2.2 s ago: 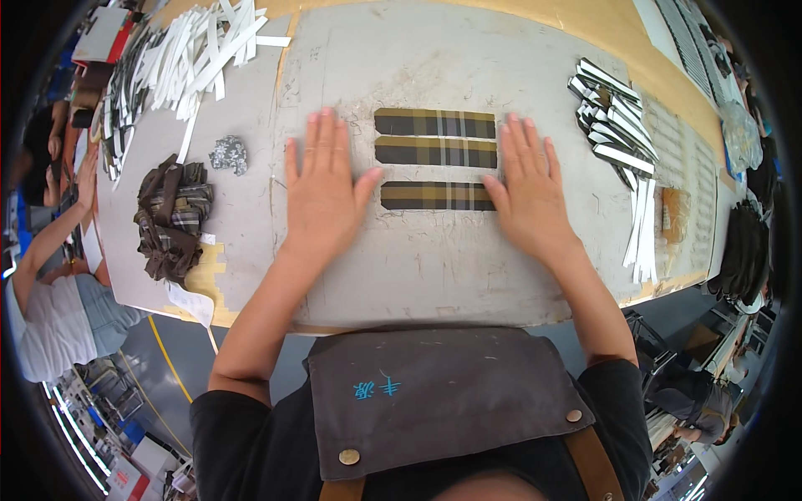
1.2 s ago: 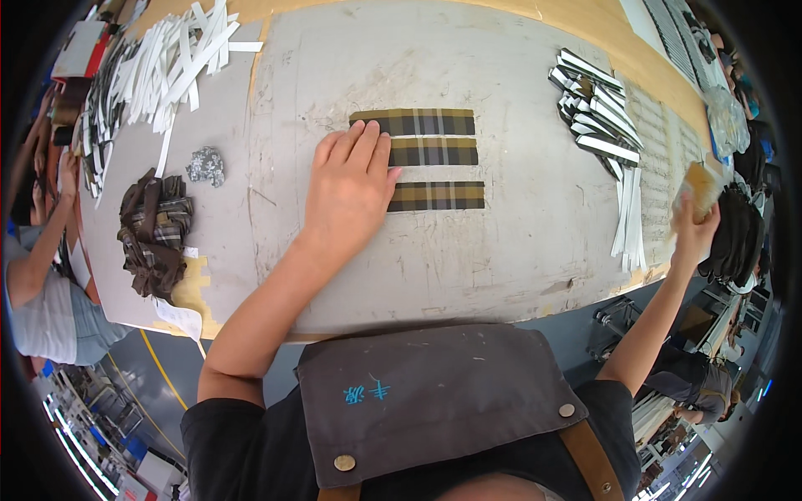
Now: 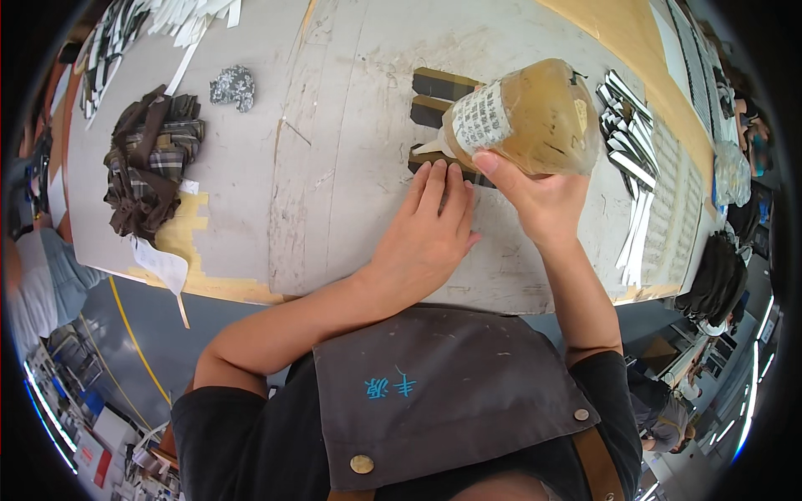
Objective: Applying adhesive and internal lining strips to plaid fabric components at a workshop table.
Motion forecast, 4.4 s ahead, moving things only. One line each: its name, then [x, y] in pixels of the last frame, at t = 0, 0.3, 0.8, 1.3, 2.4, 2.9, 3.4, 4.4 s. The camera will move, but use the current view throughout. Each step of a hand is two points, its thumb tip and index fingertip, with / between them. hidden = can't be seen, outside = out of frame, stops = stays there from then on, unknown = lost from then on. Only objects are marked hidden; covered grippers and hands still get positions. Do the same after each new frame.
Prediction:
amber glue squeeze bottle: [520, 120] [516, 126] [525, 125] [599, 161] [563, 143] [621, 185] [611, 103] [617, 116]
left hand: [470, 237]/[461, 187] [472, 240]/[463, 188] [470, 239]/[462, 189] [460, 237]/[460, 192] [463, 248]/[466, 200] [455, 243]/[460, 199] [439, 183]/[440, 143] [433, 183]/[436, 142]
right hand: [468, 156]/[532, 94] [461, 170]/[543, 79] [464, 157]/[553, 81] [541, 173]/[611, 125] [494, 176]/[571, 103] [582, 194]/[637, 160] [592, 112]/[619, 77] [567, 126]/[619, 97]

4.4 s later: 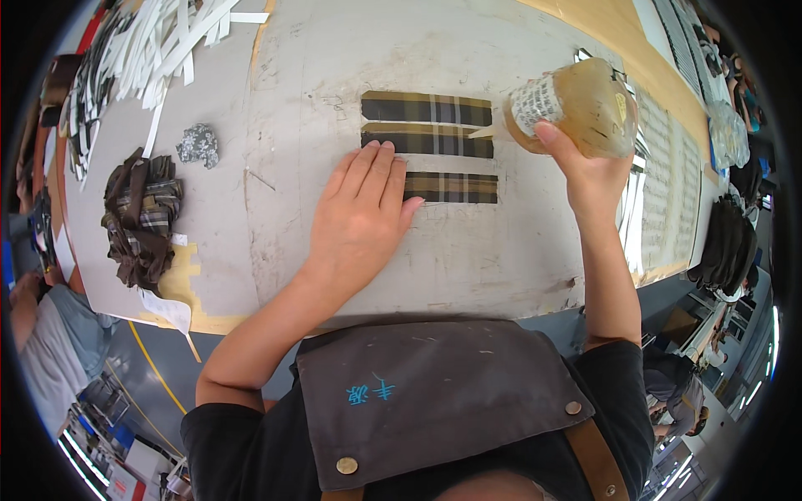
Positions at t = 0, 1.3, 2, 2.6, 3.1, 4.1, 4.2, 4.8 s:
amber glue squeeze bottle: [570, 110] [580, 122] [540, 50] [461, 33] [572, 73] [522, 57] [533, 62] [671, 141]
left hand: [404, 202]/[399, 163] [406, 208]/[402, 168] [380, 150]/[378, 119] [380, 152]/[379, 127] [373, 148]/[373, 127] [373, 152]/[373, 132] [372, 152]/[372, 132] [338, 149]/[342, 133]
right hand: [528, 125]/[586, 79] [541, 137]/[590, 91] [515, 67]/[543, 23] [422, 68]/[475, 10] [531, 89]/[580, 51] [474, 85]/[533, 31] [489, 87]/[545, 37] [672, 134]/[673, 125]

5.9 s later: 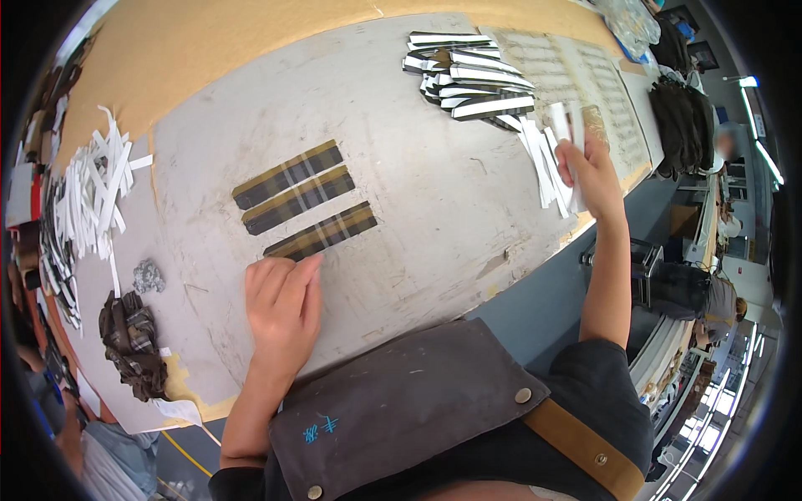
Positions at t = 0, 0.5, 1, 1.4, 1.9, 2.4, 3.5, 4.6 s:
small bunch of white lining strips: [570, 140] [369, 261] [362, 276] [375, 264] [419, 246] [416, 239] [423, 185] [387, 261]
white lining strip: hidden hidden hidden [354, 300] [364, 296] [358, 298] [321, 239] [316, 240]
left hand: [309, 274]/[317, 259] [331, 262]/[333, 245] [329, 284]/[327, 269] [334, 301]/[326, 288] [320, 306]/[312, 300] [324, 309]/[316, 303] [283, 261]/[260, 237] [279, 289]/[283, 260]
right hand: [562, 140]/[558, 143] [367, 273]/[362, 274] [367, 289]/[358, 275] [363, 295]/[364, 280] [392, 282]/[380, 274] [402, 285]/[406, 270] [385, 210]/[384, 199] [388, 254]/[358, 235]

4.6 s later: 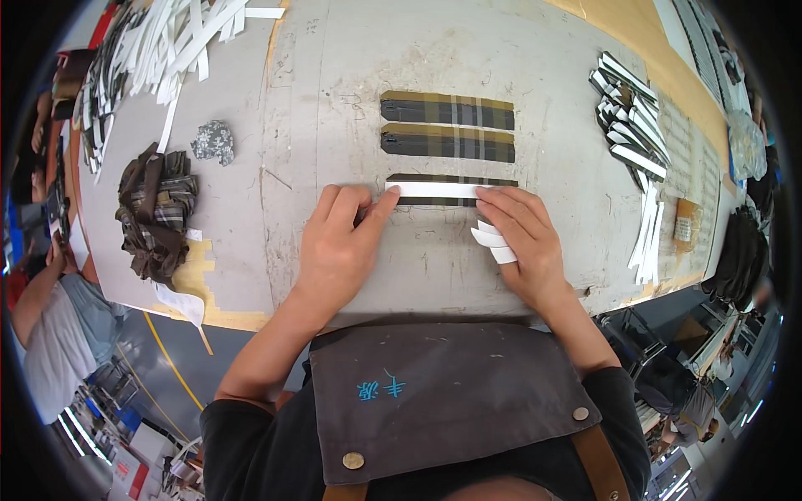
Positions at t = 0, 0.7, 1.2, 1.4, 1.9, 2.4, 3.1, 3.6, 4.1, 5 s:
small bunch of white lining strips: [495, 243] [473, 265] [551, 216] [569, 201] [564, 158] [554, 152] [534, 161] [548, 172] [573, 143] [550, 110]
white lining strip: hidden hidden [457, 209] [459, 188] [450, 143] [447, 143] [436, 148] [446, 147] stops
white lining strip: hidden hidden hidden hidden hidden hidden hidden hidden [465, 140] [444, 115]
plaid fabric strip: [449, 142] [449, 142] [449, 142] [449, 142] [449, 142] [449, 142] [435, 150] [443, 151] stops
left hand: [367, 217]/[393, 190] [438, 261]/[452, 236] [407, 204]/[405, 199] [397, 178]/[393, 181] [381, 145]/[372, 152] [379, 145]/[366, 148] [450, 164]/[457, 137] [444, 174]/[446, 154] [406, 134]/[399, 137] [378, 114]/[363, 120]
right hand: [496, 237]/[483, 205] [473, 269]/[458, 232] [497, 230]/[489, 221] [514, 203]/[510, 205] [511, 149]/[514, 156] [508, 146]/[519, 154] [489, 169]/[505, 176] [510, 173]/[512, 176] [518, 157]/[517, 161] [506, 118]/[517, 127]

